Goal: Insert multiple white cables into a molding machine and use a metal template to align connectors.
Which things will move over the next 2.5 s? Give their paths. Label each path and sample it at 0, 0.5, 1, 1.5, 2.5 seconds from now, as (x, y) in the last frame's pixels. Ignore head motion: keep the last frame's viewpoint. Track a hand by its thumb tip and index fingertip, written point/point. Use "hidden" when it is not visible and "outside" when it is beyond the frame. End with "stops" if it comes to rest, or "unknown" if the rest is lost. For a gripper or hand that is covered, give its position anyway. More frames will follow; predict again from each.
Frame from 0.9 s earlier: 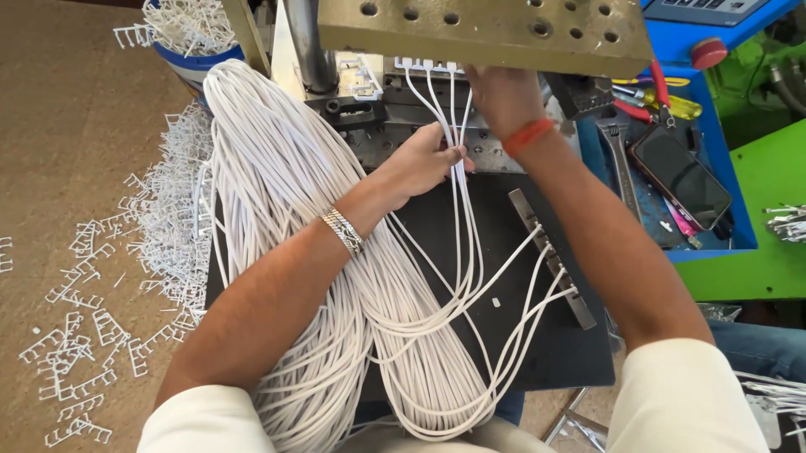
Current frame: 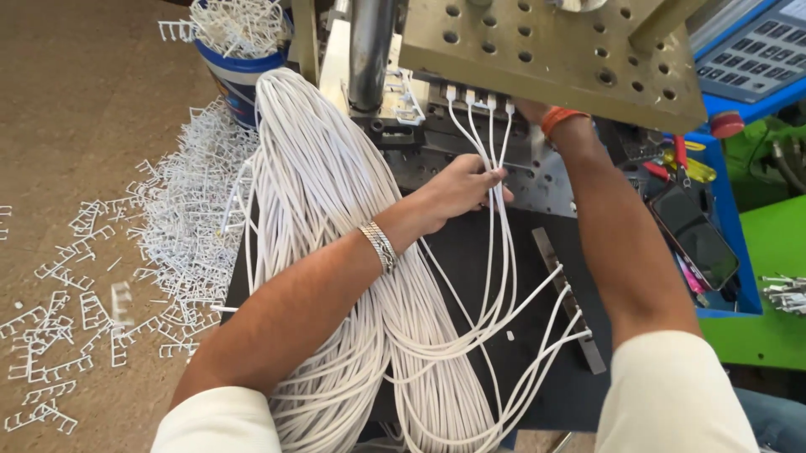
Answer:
bunch of white cables with molded connectors: (497, 214) (472, 225) (168, 404) hidden hidden
bunch of white cables with bare connectors: (538, 346) (538, 346) (538, 346) (555, 326) (486, 200)
metal template bar: hidden (544, 147) (588, 248) (597, 255) (597, 255)
metal template bar: (568, 299) (568, 299) (568, 299) (590, 287) hidden
left hand: (504, 166)/(501, 182) (486, 158)/(482, 186) (88, 418)/(120, 408) (539, 330)/(507, 322) (454, 144)/(464, 164)
right hand: (513, 77)/(515, 68) (560, 144)/(563, 168) (612, 277)/(625, 278) (601, 325)/(612, 305) (539, 97)/(534, 83)

